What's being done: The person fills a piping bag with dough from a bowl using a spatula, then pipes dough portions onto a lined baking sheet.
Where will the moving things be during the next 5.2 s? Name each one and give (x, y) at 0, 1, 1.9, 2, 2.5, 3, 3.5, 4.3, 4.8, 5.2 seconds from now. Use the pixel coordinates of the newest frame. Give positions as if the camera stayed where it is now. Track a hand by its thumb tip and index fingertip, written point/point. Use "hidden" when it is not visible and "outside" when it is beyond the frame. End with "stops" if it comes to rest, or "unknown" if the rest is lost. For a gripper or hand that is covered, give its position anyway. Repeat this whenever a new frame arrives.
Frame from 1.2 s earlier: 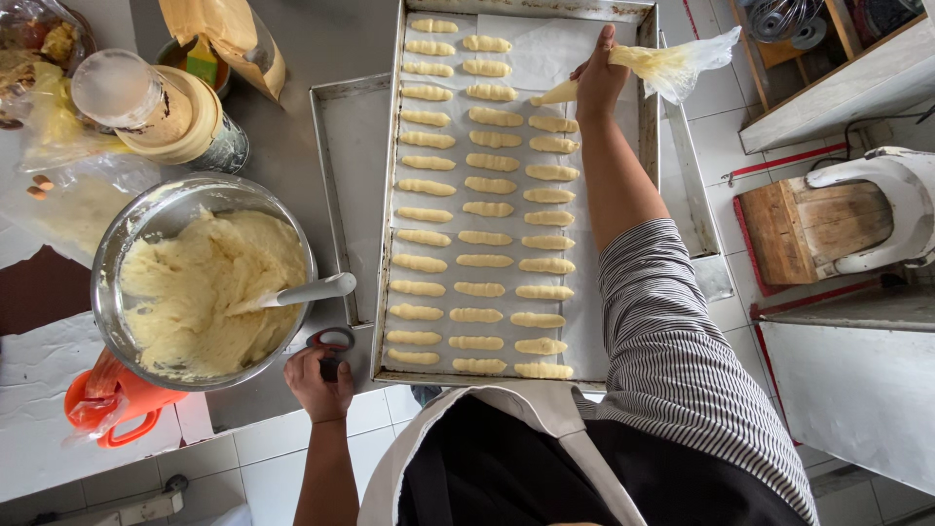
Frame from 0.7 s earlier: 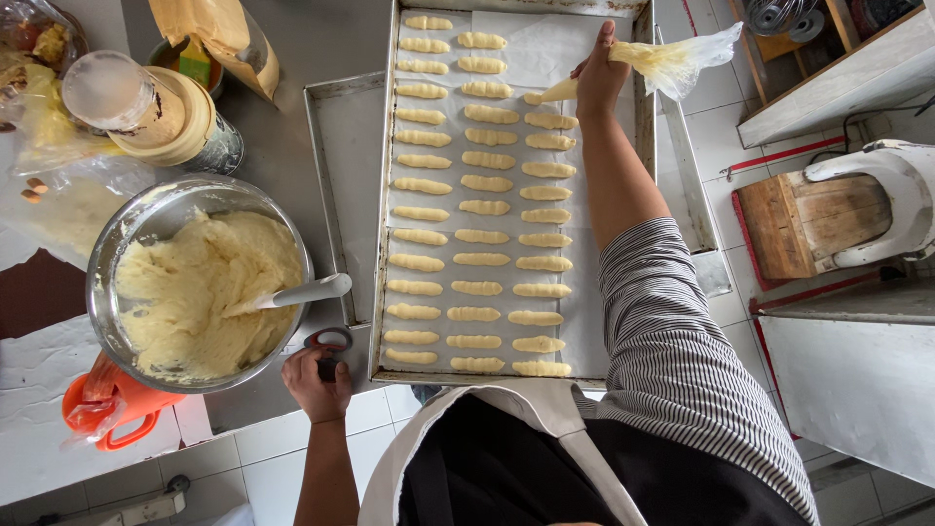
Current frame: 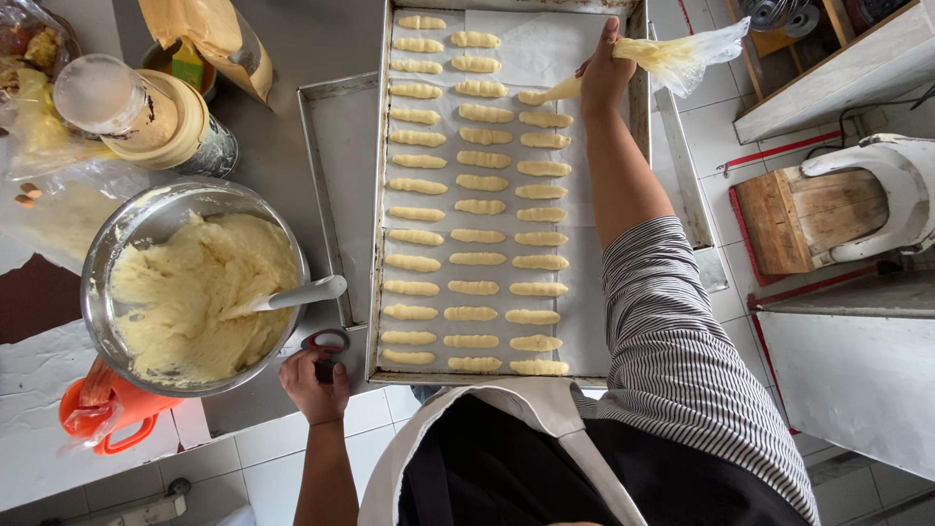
clear plastic piping bag with yellow dough: (640, 57) (651, 59) (655, 40) (649, 39) (618, 36) (618, 38) (620, 38) (624, 37) (629, 36) (633, 36)
right hand: (613, 21)/(597, 51) (625, 25)/(609, 55) outside/(637, 17) outside/(618, 26) outside/(575, 29) (590, 1)/(573, 24) (591, 3)/(574, 25) (596, 4)/(580, 30) (603, 3)/(588, 36) (606, 3)/(594, 39)

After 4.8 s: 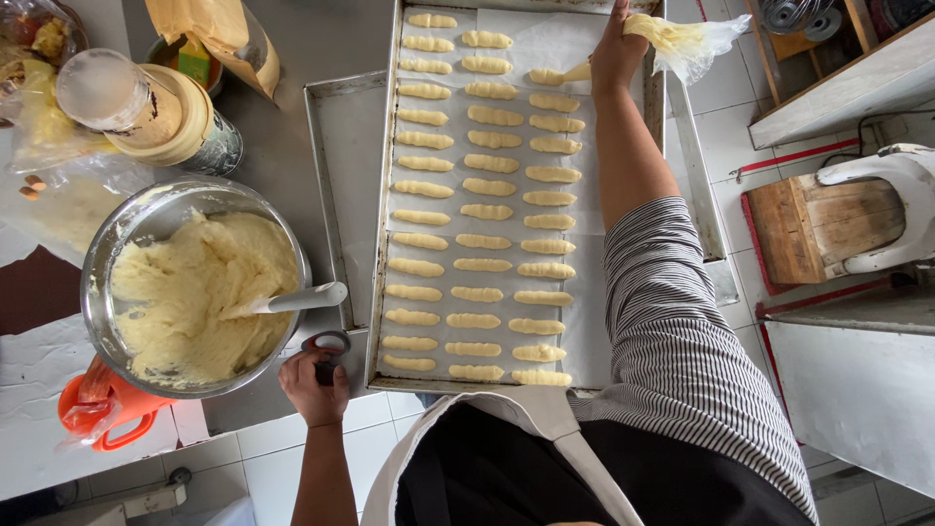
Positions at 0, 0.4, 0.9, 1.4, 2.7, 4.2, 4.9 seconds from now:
clear plastic piping bag with yellow dough: (650, 35) (654, 36) (666, 38) (648, 16) (626, 14) (645, 15) (651, 13)
right hand: (624, 0)/(607, 35) (628, 1)/(613, 37) outside/(628, 22) outside/(601, 6) outside/(577, 15) outside/(603, 17) outside/(611, 17)

